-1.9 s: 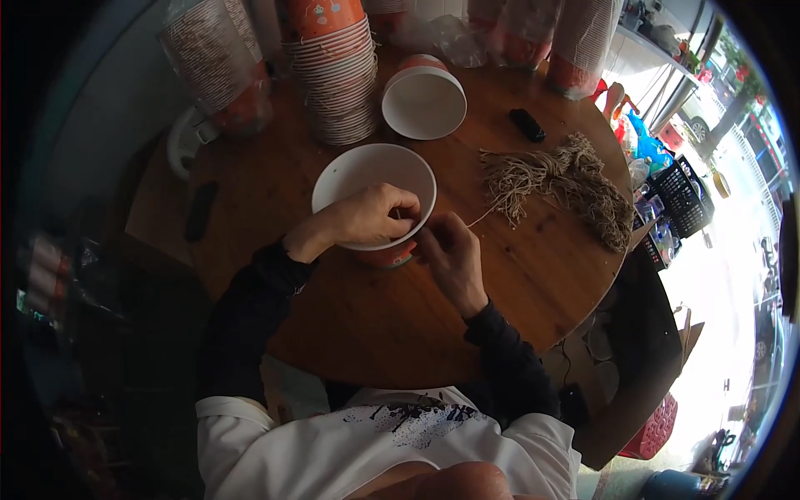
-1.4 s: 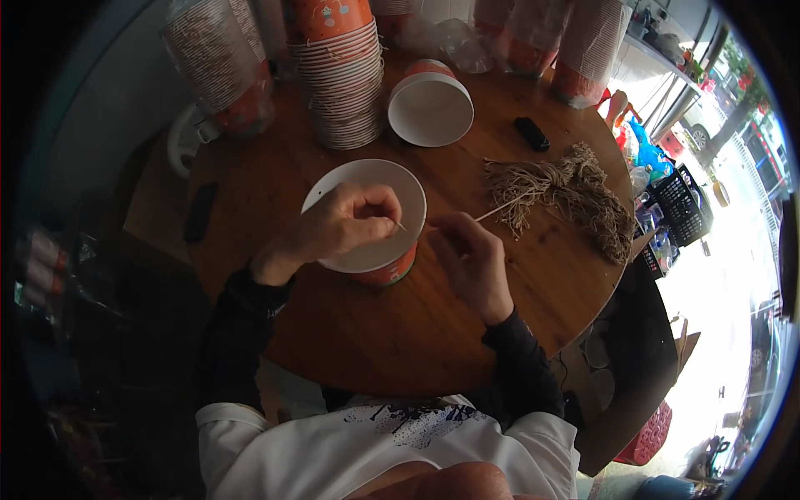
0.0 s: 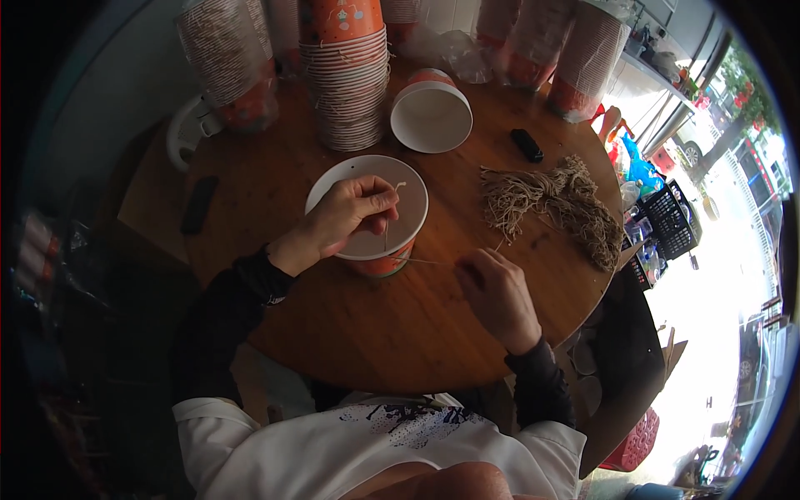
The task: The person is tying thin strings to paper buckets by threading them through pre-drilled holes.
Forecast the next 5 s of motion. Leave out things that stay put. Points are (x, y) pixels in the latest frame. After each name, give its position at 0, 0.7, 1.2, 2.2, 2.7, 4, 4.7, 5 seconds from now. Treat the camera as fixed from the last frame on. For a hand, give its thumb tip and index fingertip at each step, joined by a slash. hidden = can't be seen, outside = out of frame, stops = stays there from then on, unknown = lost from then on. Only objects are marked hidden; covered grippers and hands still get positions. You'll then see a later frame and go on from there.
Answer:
orange paper bucket with white inside: (369, 214) (378, 218) (384, 215) stops
thin beige string: (438, 262) (441, 230) (430, 236) (441, 233) (437, 243) stops
left hand: (395, 194)/(398, 203) (425, 237)/(432, 244) (418, 217)/(424, 226) (420, 230)/(420, 234) (434, 247)/(438, 245) (441, 242)/(447, 245) (434, 229)/(434, 234) (432, 228)/(429, 226)
right hand: (459, 271)/(459, 260) (443, 224)/(441, 214) (432, 242)/(440, 230) (457, 237)/(465, 233) (437, 243)/(442, 232) (444, 238)/(450, 229) (442, 241)/(449, 235) (441, 247)/(446, 241)

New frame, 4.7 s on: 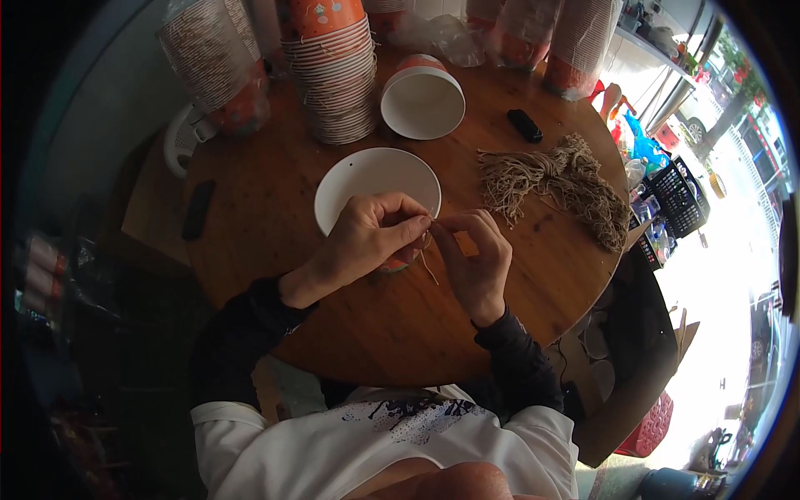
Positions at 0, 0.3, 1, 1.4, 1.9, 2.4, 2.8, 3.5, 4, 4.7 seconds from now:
orange paper bucket with white inside: (379, 206) (379, 206) (379, 206) (379, 206) (379, 206) (379, 206) (379, 206) (374, 210) (382, 212) (364, 194)
thin beige string: (429, 230) (427, 234) (429, 235) (431, 230) (442, 226) (449, 222) (441, 221) (475, 226) (449, 247) (386, 265)
left hand: (425, 219)/(427, 224) (424, 217)/(421, 215) (420, 220)/(425, 225) (422, 205)/(429, 220) (419, 220)/(421, 222) (416, 229)/(413, 224) (430, 223)/(435, 217) (403, 252)/(396, 251) (357, 256)/(359, 255) (428, 298)/(435, 291)
right hand: (436, 230)/(443, 224) (435, 236)/(439, 231) (438, 230)/(443, 219) (439, 226)/(444, 210) (457, 214)/(455, 214) (466, 211)/(465, 215) (448, 212)/(449, 203) (574, 171)/(577, 155) (558, 210)/(547, 204) (504, 225)/(508, 228)

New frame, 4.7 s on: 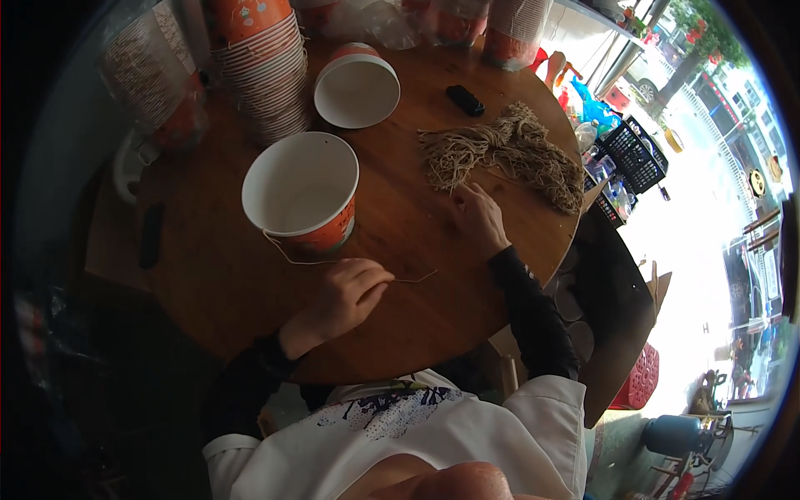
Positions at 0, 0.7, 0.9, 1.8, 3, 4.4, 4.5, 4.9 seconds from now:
orange paper bucket with white inside: (302, 191) (302, 191) (302, 191) (298, 193) (308, 188) (272, 205) stops
thin beige string: (335, 261) (332, 266) (333, 273) (363, 218) (358, 177) (320, 183) stops
thin beige string: (451, 194) (435, 223) (406, 232) stops
left hand: (383, 287)/(389, 279) (400, 282)/(396, 281) (401, 263)/(397, 262) (375, 250)/(370, 237) (285, 248)/(296, 222) (298, 238)/(308, 212) (298, 239)/(308, 213) (298, 228)/(306, 224)
right hand: (453, 203)/(457, 204) (435, 244)/(433, 240) (413, 259)/(406, 255) (391, 138)/(380, 144) (401, 209)/(401, 208) (322, 241)/(320, 238) (321, 239)/(321, 237) (315, 236)/(317, 234)

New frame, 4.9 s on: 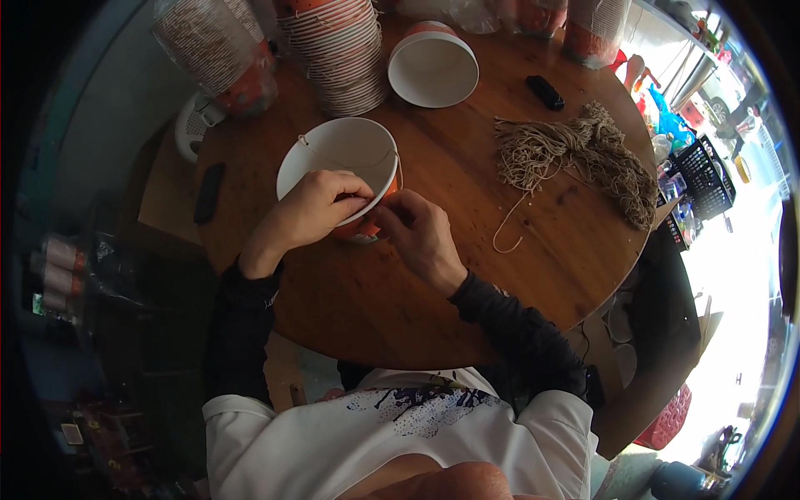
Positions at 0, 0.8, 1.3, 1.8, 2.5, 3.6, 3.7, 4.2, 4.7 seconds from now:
orange paper bucket with white inside: (340, 177) (333, 186) (339, 188) (352, 194) (353, 197) (345, 215) (345, 218) (336, 213) (336, 212)
thin beige string: (390, 155) (387, 171) (399, 167) (393, 190) (413, 198) (347, 207) (340, 209) stops
left hand: (361, 201)/(370, 198) (355, 186)/(358, 191) (374, 173)/(382, 175) (402, 195)/(406, 198) (404, 206)/(412, 209) (346, 229)/(359, 229) (342, 234)/(354, 234) (333, 232)/(337, 226) (336, 240)/(338, 234)
right hand: (378, 212)/(380, 210) (414, 200)/(413, 189) (434, 200)/(419, 178) (423, 204)/(397, 186) (430, 194)/(430, 185) (369, 239)/(361, 218) (366, 242)/(364, 224) (360, 249)/(355, 239) (363, 243)/(359, 232)

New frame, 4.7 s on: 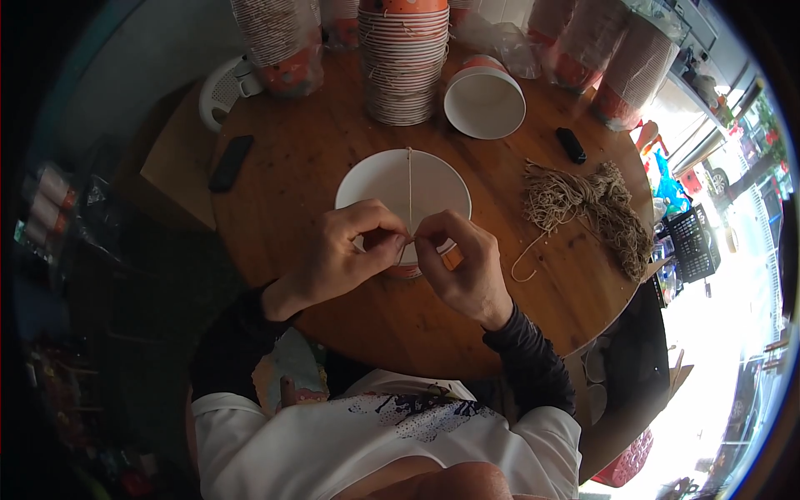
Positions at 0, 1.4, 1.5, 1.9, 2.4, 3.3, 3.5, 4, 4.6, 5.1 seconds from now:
orange paper bucket with white inside: (404, 212) (393, 211) (394, 216) (426, 214) (429, 223) (468, 254) (467, 257) (461, 254) (427, 165) (456, 59)
thin beige string: (410, 215) (409, 197) (418, 203) (426, 215) (428, 223) (413, 252) (422, 253) (426, 248) (470, 117) hidden
left hand: (398, 239)/(402, 234) (392, 251)/(396, 246) (385, 247)/(389, 243) (391, 228)/(401, 217) (407, 234)/(411, 226) (392, 248)/(391, 242) (394, 252)/(393, 248) (397, 261)/(398, 256) (368, 196)/(373, 188) (378, 60)/(373, 55)
right hand: (422, 247)/(422, 236) (415, 222)/(414, 212) (420, 216)/(421, 208) (428, 219)/(431, 212) (446, 236)/(440, 215) (468, 232)/(462, 211) (434, 259)/(429, 253) (442, 253)/(443, 251) (493, 232)/(486, 212) (469, 229)/(461, 208)

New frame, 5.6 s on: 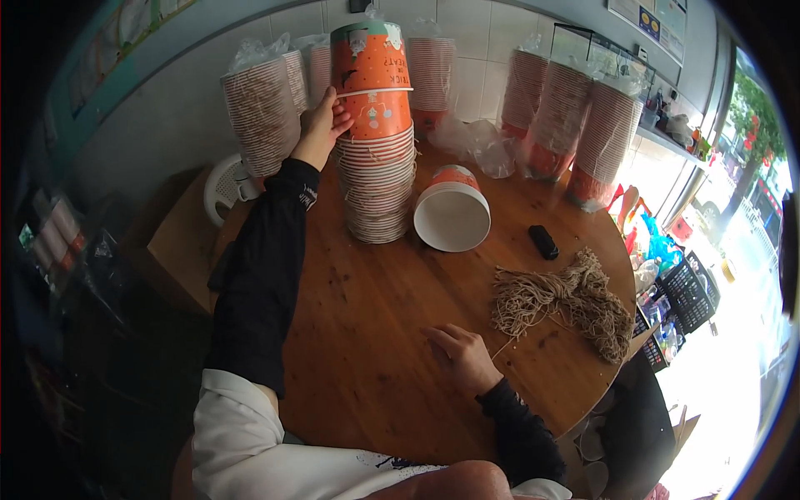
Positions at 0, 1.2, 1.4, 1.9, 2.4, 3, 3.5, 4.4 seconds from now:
orange paper bucket with white inside: (370, 60) (376, 93) (373, 98) (373, 98) (373, 98) (373, 98) (373, 98) hidden
orange paper bucket with white inside: (451, 215) (451, 215) (451, 215) (451, 215) (437, 217) (435, 214) (434, 221) (362, 307)
thin beige string: (500, 350) (500, 350) (500, 350) (500, 350) (500, 350) (500, 350) (500, 350) (487, 365)
left hand: (340, 92)/(343, 100) (374, 145)/(370, 109) (396, 264)/(400, 246) (406, 326)/(410, 319) (403, 324)/(408, 317) (407, 324)/(410, 320) (417, 240)/(414, 224) (379, 333)/(385, 324)
right hand: (440, 345)/(433, 330) (472, 315)/(471, 302) (520, 298)/(519, 291) (492, 334)/(490, 323) (482, 203)/(493, 198) (482, 195)/(484, 190) (481, 209)/(473, 198) (495, 372)/(494, 369)

